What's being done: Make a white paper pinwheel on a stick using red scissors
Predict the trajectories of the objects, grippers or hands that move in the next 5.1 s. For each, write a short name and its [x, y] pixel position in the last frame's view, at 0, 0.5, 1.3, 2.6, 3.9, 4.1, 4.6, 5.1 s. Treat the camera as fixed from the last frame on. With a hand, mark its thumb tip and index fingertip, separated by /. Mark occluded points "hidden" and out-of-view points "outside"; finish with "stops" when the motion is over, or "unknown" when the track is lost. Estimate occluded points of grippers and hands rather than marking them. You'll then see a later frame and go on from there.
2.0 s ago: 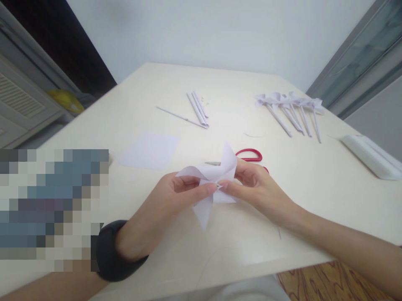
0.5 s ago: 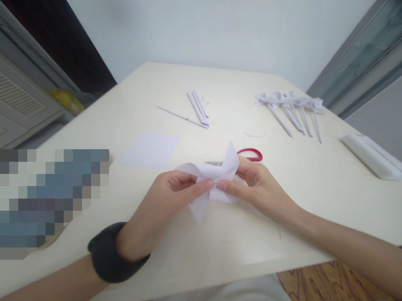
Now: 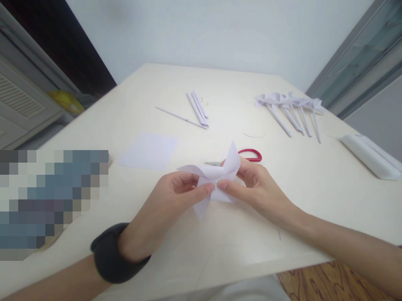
white paper pinwheel head: [215, 180] [214, 178] [210, 187] [211, 194] [196, 184] [198, 184] [205, 186] [207, 174]
small pin: hidden hidden hidden [231, 158] hidden hidden [208, 187] [214, 172]
left hand: [217, 181]/[222, 178] [215, 181]/[216, 186] [212, 184]/[213, 186] [209, 190]/[220, 179] [208, 190]/[211, 193] [207, 192]/[209, 197] [208, 184]/[213, 185] [191, 173]/[202, 169]
right hand: [221, 183]/[217, 177] [220, 185]/[215, 176] [204, 102]/[203, 98] [245, 154]/[228, 162] [211, 200]/[211, 216] [210, 201]/[207, 213] [228, 182]/[217, 190] [225, 170]/[221, 173]

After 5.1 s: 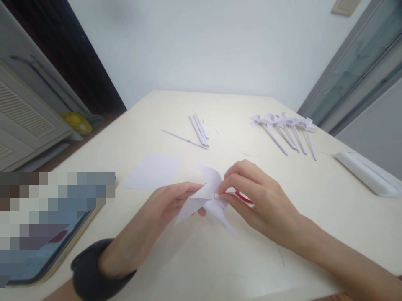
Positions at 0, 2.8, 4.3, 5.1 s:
white paper pinwheel head: [209, 199] [195, 206] [203, 203] [239, 158]
left hand: [195, 197]/[204, 193] [198, 202]/[198, 203] [209, 206]/[200, 206] [194, 185]/[201, 177]
right hand: [226, 194]/[222, 197] [226, 179]/[220, 191] [216, 198]/[214, 199] [247, 155]/[245, 160]

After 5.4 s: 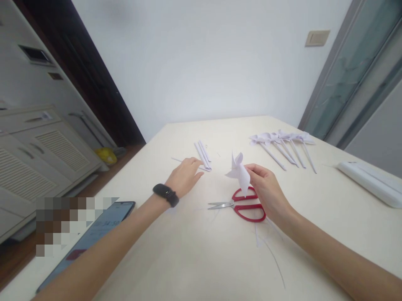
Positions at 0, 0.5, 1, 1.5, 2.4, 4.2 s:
white paper pinwheel head: [239, 172] [244, 168] [244, 167] [227, 190] [222, 196] hidden
long rolled paper stick: [178, 160] [173, 169] [168, 152] [211, 234] [206, 234] [218, 199]
left hand: [204, 173]/[205, 166] [215, 172]/[217, 165] [160, 104]/[167, 94] [214, 196]/[218, 193] [188, 179]/[191, 187] [208, 204]/[216, 200]
right hand: [245, 171]/[239, 171] [251, 168]/[244, 167] [249, 170]/[243, 171] [232, 183]/[232, 187] [223, 195]/[220, 201] unknown

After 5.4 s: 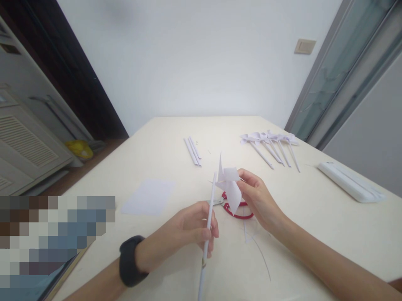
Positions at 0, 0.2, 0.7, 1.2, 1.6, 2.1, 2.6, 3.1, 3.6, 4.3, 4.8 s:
white paper pinwheel head: [227, 182] [226, 184] [223, 188] [219, 193] [217, 195] [217, 199] [217, 198] [220, 197] [218, 197] [216, 195] [219, 200]
long rolled paper stick: [207, 238] [209, 239] [210, 240] [210, 239] [209, 241] [208, 243] [206, 242] [206, 244] [203, 244] [204, 247] [209, 243]
left hand: [216, 231]/[214, 228] [218, 237]/[215, 232] [220, 241]/[215, 234] [219, 238]/[215, 232] [219, 242]/[214, 239] [219, 244]/[214, 241] [216, 236]/[210, 239] [216, 242]/[211, 245] [214, 237]/[210, 242] [215, 235]/[211, 241] [214, 247]/[214, 257]
right hand: [235, 180]/[235, 185] [232, 181]/[234, 186] [230, 184]/[232, 190] [226, 187]/[229, 193] [224, 189]/[227, 194] [222, 191]/[226, 198] [221, 192]/[226, 198] [221, 195]/[224, 200] [221, 194]/[225, 199] [224, 192]/[227, 196] [220, 201]/[218, 200]

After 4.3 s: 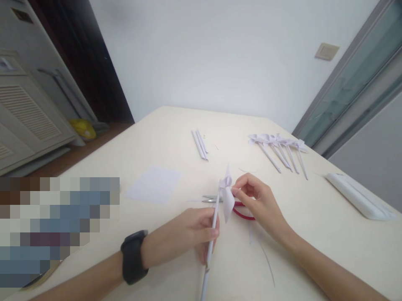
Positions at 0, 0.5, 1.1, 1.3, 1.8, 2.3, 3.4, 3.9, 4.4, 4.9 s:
white paper pinwheel head: [227, 191] [229, 197] [233, 197] [228, 193] [227, 201] [206, 173] [178, 130] [204, 124] [187, 127] [185, 123]
long rolled paper stick: [211, 243] [216, 240] [217, 241] [212, 240] [210, 244] [213, 236] [200, 177] [211, 176] [204, 176] [205, 175]
small pin: hidden hidden hidden hidden hidden [206, 174] [179, 131] [205, 125] hidden hidden
left hand: [223, 232]/[219, 238] [222, 244]/[221, 255] [224, 246]/[218, 260] [221, 239]/[216, 250] [222, 243]/[215, 252] [219, 216]/[219, 229] [209, 193]/[212, 196] [216, 208]/[216, 211] [214, 201]/[217, 209] [219, 213]/[219, 213]
right hand: [235, 190]/[238, 194] [230, 198]/[228, 197] [230, 200]/[229, 198] [230, 196]/[236, 203] [232, 198]/[234, 203] [240, 182]/[237, 196] [215, 225]/[214, 227] [215, 224]/[210, 231] [216, 222]/[214, 228] [216, 228]/[213, 230]

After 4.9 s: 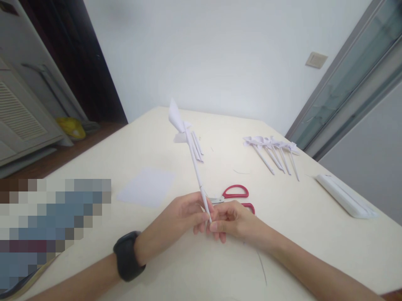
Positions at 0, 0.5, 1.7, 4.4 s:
white paper pinwheel head: [180, 125] [183, 129] [176, 123] [240, 141]
long rolled paper stick: [199, 177] [199, 181] [193, 181] [251, 159]
left hand: [212, 214]/[213, 215] [213, 215]/[215, 217] [209, 207]/[211, 213] [188, 198]/[200, 207]
right hand: [209, 229]/[206, 232] [210, 224]/[208, 234] [209, 223]/[204, 244] [196, 159]/[198, 154]

